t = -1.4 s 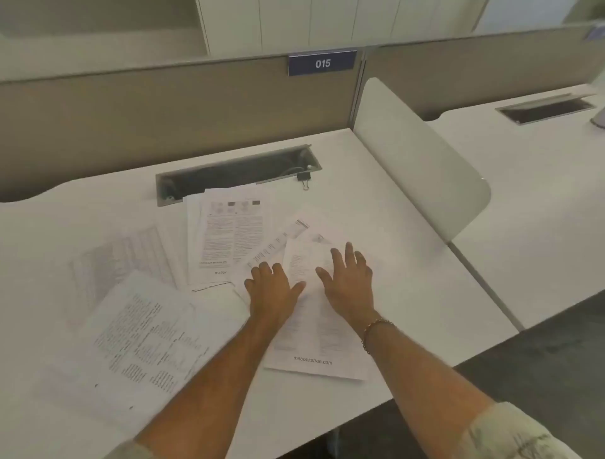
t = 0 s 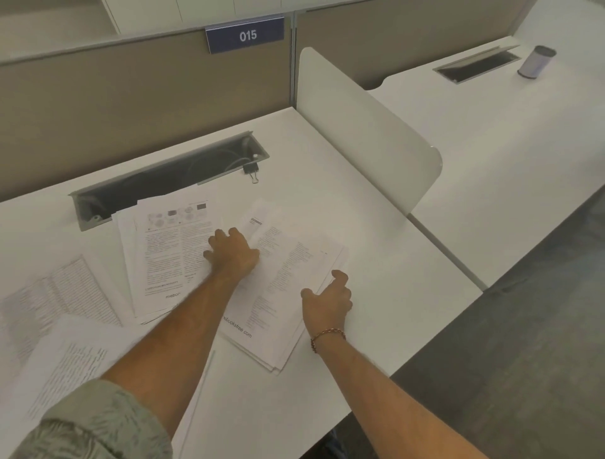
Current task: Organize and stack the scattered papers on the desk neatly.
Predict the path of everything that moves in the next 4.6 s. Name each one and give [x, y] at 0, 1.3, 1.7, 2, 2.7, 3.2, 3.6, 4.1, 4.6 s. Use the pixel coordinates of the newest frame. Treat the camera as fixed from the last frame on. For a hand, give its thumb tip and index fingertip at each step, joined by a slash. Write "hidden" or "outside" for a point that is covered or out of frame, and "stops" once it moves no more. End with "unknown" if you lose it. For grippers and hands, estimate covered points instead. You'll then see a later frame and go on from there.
stack of printed papers: [279, 289] [265, 263] [210, 249] [183, 246] [179, 251] [188, 247] [190, 246] [172, 259] [135, 331]
left hand: [256, 250]/[235, 239] [223, 252]/[226, 238] [168, 248]/[161, 239] [146, 265]/[146, 256] [151, 264]/[126, 261] [163, 257]/[155, 262] [164, 248]/[152, 246] [141, 292]/[132, 276] [88, 369]/[77, 365]
right hand: [310, 293]/[332, 273] [293, 260]/[325, 247] [258, 248]/[254, 236] [234, 238]/[232, 230] [223, 235]/[229, 223] [221, 236]/[228, 223] [223, 238]/[230, 224] [205, 228]/[211, 217] [168, 282]/[150, 281]

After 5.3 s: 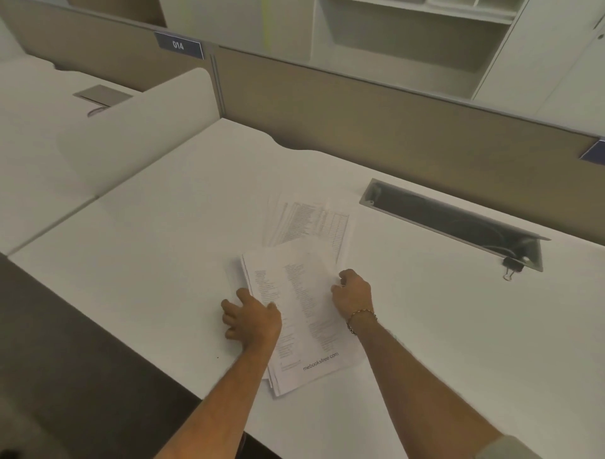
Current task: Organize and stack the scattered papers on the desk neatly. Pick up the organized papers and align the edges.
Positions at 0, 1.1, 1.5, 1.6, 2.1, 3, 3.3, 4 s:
stack of printed papers: [302, 310] [309, 270] [314, 254] [312, 253] [308, 242] [305, 244] [306, 243] [374, 224]
left hand: [272, 306]/[247, 296] [270, 263]/[275, 249] [277, 246]/[276, 235] [276, 246]/[278, 234] [275, 234]/[281, 224] [286, 231]/[285, 229] [283, 236]/[289, 220] [336, 224]/[339, 206]
right hand: [339, 289]/[340, 278] [337, 266]/[348, 264] [349, 264]/[345, 258] [347, 260]/[345, 256] [344, 247]/[349, 241] [331, 242]/[350, 235] [332, 245]/[353, 239] [393, 247]/[397, 239]

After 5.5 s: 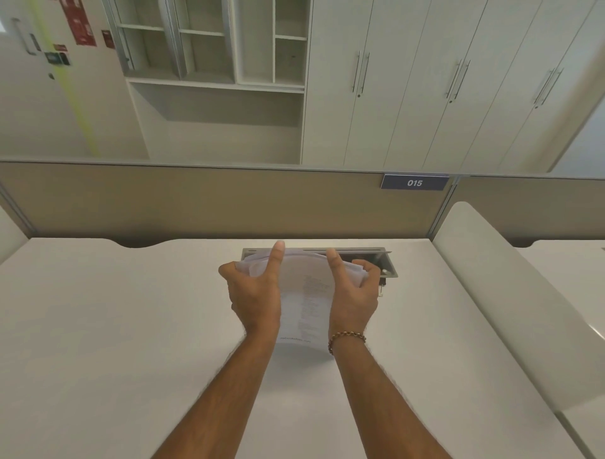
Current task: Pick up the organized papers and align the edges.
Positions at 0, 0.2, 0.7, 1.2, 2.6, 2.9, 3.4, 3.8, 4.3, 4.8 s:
stack of printed papers: [304, 298] [305, 301] [300, 301] [295, 298] [284, 337] [297, 323] [299, 327] [298, 324] [290, 329] [307, 302]
left hand: [279, 242]/[249, 265] [265, 248]/[249, 263] [266, 296]/[254, 281] [260, 309]/[255, 297] [250, 350]/[242, 337] [251, 346]/[243, 333] [254, 346]/[246, 333] [253, 346]/[245, 334] [270, 332]/[269, 336] [257, 313]/[254, 315]
right hand: [334, 251]/[351, 262] [343, 254]/[349, 265] [329, 316]/[334, 288] [326, 319]/[326, 300] [326, 318]/[317, 302] [324, 308]/[317, 301] [321, 314]/[316, 308] [315, 307]/[314, 300] [325, 319]/[317, 322] [329, 329]/[333, 312]

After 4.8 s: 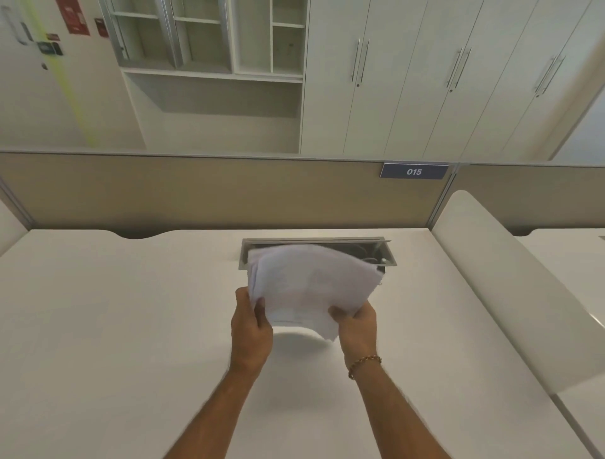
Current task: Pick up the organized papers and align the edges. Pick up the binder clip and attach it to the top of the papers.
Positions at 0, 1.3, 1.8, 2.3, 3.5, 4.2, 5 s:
stack of printed papers: [307, 289] [296, 302] [284, 345] [284, 350] stops
black binder clip: [381, 271] [381, 271] [381, 271] [381, 271] [384, 263] [345, 297] [295, 317]
left hand: [258, 300]/[256, 301] [248, 308]/[252, 308] [242, 346]/[245, 343] [261, 328]/[248, 317] [349, 272]/[342, 266] [335, 296]/[334, 293] [291, 313]/[296, 317]
right hand: [330, 315]/[333, 298] [334, 323]/[331, 315] [326, 350]/[318, 333] [331, 330]/[333, 323] [374, 274]/[373, 263] [339, 291]/[342, 291] [295, 302]/[296, 302]

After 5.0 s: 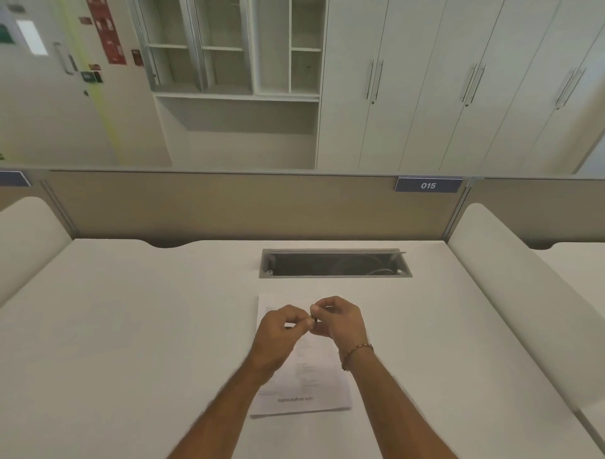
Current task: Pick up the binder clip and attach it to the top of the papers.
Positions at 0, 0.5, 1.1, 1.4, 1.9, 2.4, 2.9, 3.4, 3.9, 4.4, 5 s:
black binder clip: [313, 320] [302, 319] [306, 311] [308, 306] [311, 303] [308, 289] [299, 282] [292, 285] [297, 291] [301, 311] [301, 316]
left hand: [309, 317]/[314, 320] [285, 299]/[290, 304] [303, 293]/[308, 297] [308, 293]/[312, 292] [312, 298]/[314, 289] [305, 290]/[302, 286] [295, 286]/[294, 280] [292, 288]/[289, 287] [274, 294]/[272, 294] [268, 320]/[259, 312] [279, 316]/[271, 321]
right hand: [313, 307]/[314, 307] [311, 308]/[308, 311] [314, 298]/[312, 304] [313, 291]/[311, 298] [314, 286]/[313, 293] [307, 299]/[310, 283] [303, 291]/[302, 282] [298, 291]/[297, 285] [306, 293]/[305, 292] [309, 320]/[316, 317] [308, 317]/[313, 317]

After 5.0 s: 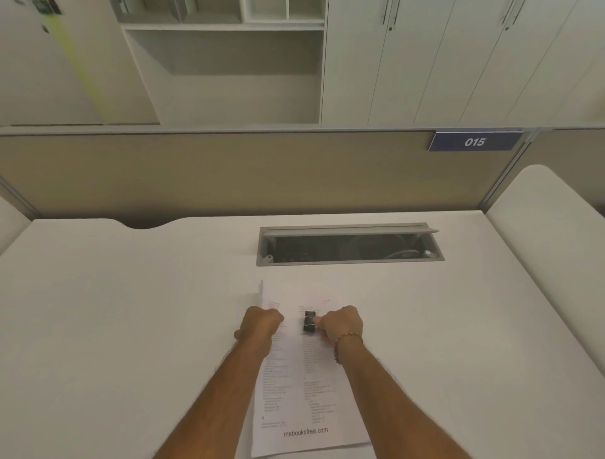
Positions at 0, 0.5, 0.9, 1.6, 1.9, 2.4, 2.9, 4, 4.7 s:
stack of printed papers: [305, 364] [305, 366] [306, 362] [312, 362] [315, 371] [314, 376] [323, 387] [290, 381] [300, 358]
black binder clip: [310, 322] [310, 322] [312, 321] [323, 295] [320, 310] [325, 315] [331, 311] [391, 347] [395, 398]
left hand: [283, 320]/[273, 322] [273, 302]/[274, 304] [273, 295]/[279, 301] [286, 302]/[298, 304] [290, 306]/[301, 296] [285, 311]/[298, 303] [288, 313]/[299, 281] [246, 301]/[255, 303] [244, 295]/[252, 291]
right hand: [319, 319]/[325, 320] [316, 319]/[326, 324] [319, 324]/[322, 327] [337, 276]/[337, 274] [336, 286]/[335, 279] [338, 286]/[341, 275] [346, 281]/[346, 275] [397, 343]/[401, 347] [357, 334]/[361, 300]

